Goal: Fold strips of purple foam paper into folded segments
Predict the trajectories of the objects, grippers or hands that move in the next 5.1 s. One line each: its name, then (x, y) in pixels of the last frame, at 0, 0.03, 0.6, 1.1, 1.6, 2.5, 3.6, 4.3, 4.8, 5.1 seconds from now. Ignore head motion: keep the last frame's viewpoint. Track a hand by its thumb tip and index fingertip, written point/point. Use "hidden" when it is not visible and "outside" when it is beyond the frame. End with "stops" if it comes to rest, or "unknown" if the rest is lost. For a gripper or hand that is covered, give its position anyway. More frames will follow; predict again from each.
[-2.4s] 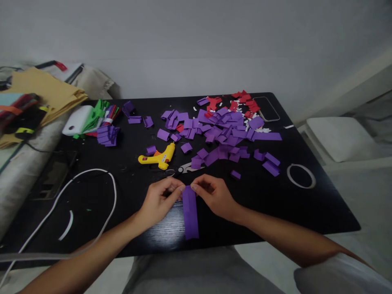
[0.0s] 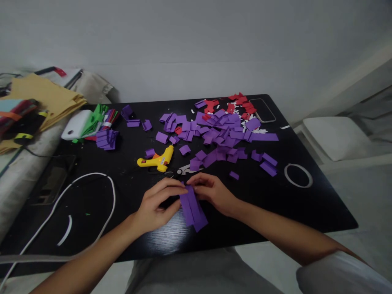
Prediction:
purple foam paper strip: (193, 207) (193, 207) (188, 205) (197, 210) (192, 209) (188, 203) (191, 205) (182, 209) (182, 211) (183, 212)
left hand: (181, 198)/(188, 193) (181, 198)/(189, 193) (179, 191)/(186, 189) (182, 194)/(181, 187) (182, 191)/(182, 189) (184, 193)/(186, 189) (183, 192)/(188, 189) (186, 192)/(186, 188) (189, 194)/(189, 189) (188, 194)/(188, 191)

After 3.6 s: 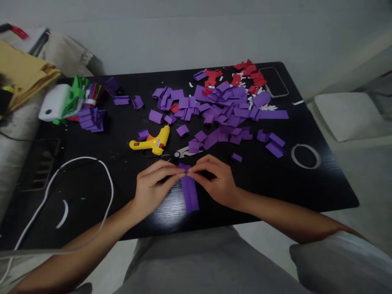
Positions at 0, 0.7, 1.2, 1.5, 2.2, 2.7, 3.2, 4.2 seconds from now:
purple foam paper strip: (189, 189) (180, 193) (180, 195) (181, 196) (181, 201) (179, 202) (181, 205) (189, 198)
left hand: (181, 175)/(186, 172) (184, 176)/(184, 171) (187, 177)/(187, 173) (187, 177)/(187, 175) (185, 177)/(184, 177) (179, 171)/(178, 175) (184, 175)/(183, 180) (169, 161)/(168, 165)

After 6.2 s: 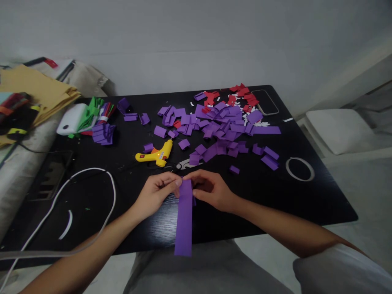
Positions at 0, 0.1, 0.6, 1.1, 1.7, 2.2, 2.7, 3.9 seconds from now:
purple foam paper strip: (184, 216) (184, 217) (186, 178) (185, 178) (185, 176) (180, 190) (184, 178) (183, 181)
left hand: (183, 180)/(184, 187) (183, 182)/(185, 187) (183, 184)/(181, 186) (183, 184)/(179, 187) (183, 184)/(184, 184) (183, 193)/(185, 177) (184, 185)/(182, 179) (183, 184)/(181, 185)
right hand: (189, 194)/(184, 181) (189, 190)/(185, 183) (185, 192)/(187, 185) (188, 186)/(189, 186) (187, 187)/(189, 183) (189, 194)/(187, 180) (187, 192)/(187, 179) (186, 188)/(189, 185)

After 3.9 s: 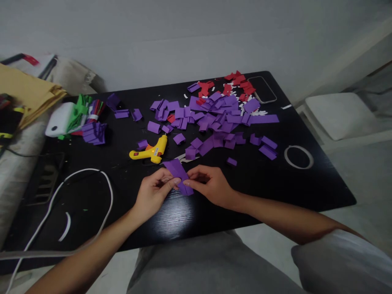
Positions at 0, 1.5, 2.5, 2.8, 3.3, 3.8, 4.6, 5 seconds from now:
purple foam paper strip: (179, 176) (185, 192) (185, 189) (184, 190) (182, 187) (187, 181) stops

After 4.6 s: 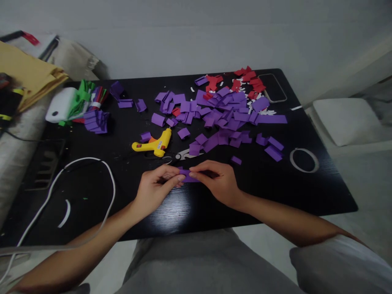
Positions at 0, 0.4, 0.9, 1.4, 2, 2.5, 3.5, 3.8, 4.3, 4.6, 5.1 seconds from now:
purple foam paper strip: (189, 176) (189, 177) (189, 178) (189, 175) (187, 188) (188, 187) (185, 191) (185, 190) (188, 194) (186, 194) (181, 194)
left hand: (184, 177)/(181, 176) (183, 176)/(181, 176) (184, 175)/(182, 177) (186, 178)/(184, 178) (184, 181)/(184, 180) (182, 179)/(183, 181) (180, 181)/(181, 184) (180, 180)/(181, 183) (182, 182)/(183, 185) (180, 181)/(180, 184) (178, 181)/(176, 186)
right hand: (190, 174)/(189, 172) (190, 174)/(190, 173) (188, 176)/(188, 175) (189, 172)/(191, 169) (185, 180)/(186, 179) (186, 180)/(187, 178) (190, 182)/(191, 182) (190, 182)/(190, 182) (188, 184)/(189, 184) stops

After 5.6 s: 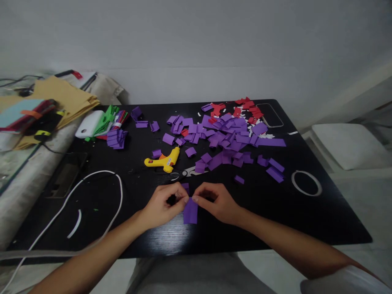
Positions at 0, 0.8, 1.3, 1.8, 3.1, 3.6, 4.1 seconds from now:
purple foam paper strip: (190, 211) (192, 212) (193, 208) (191, 210) (185, 214) (191, 224) (184, 206)
left hand: (188, 197)/(185, 202) (186, 199)/(185, 202) (186, 193)/(185, 197) (185, 196)/(183, 200) (180, 198)/(179, 202) (188, 208)/(185, 211) (180, 191)/(176, 195)
right hand: (192, 199)/(194, 201) (192, 200)/(194, 202) (193, 196)/(194, 198) (193, 198)/(194, 200) (195, 203)/(197, 203) (194, 211)/(194, 211) (195, 196)/(196, 194)

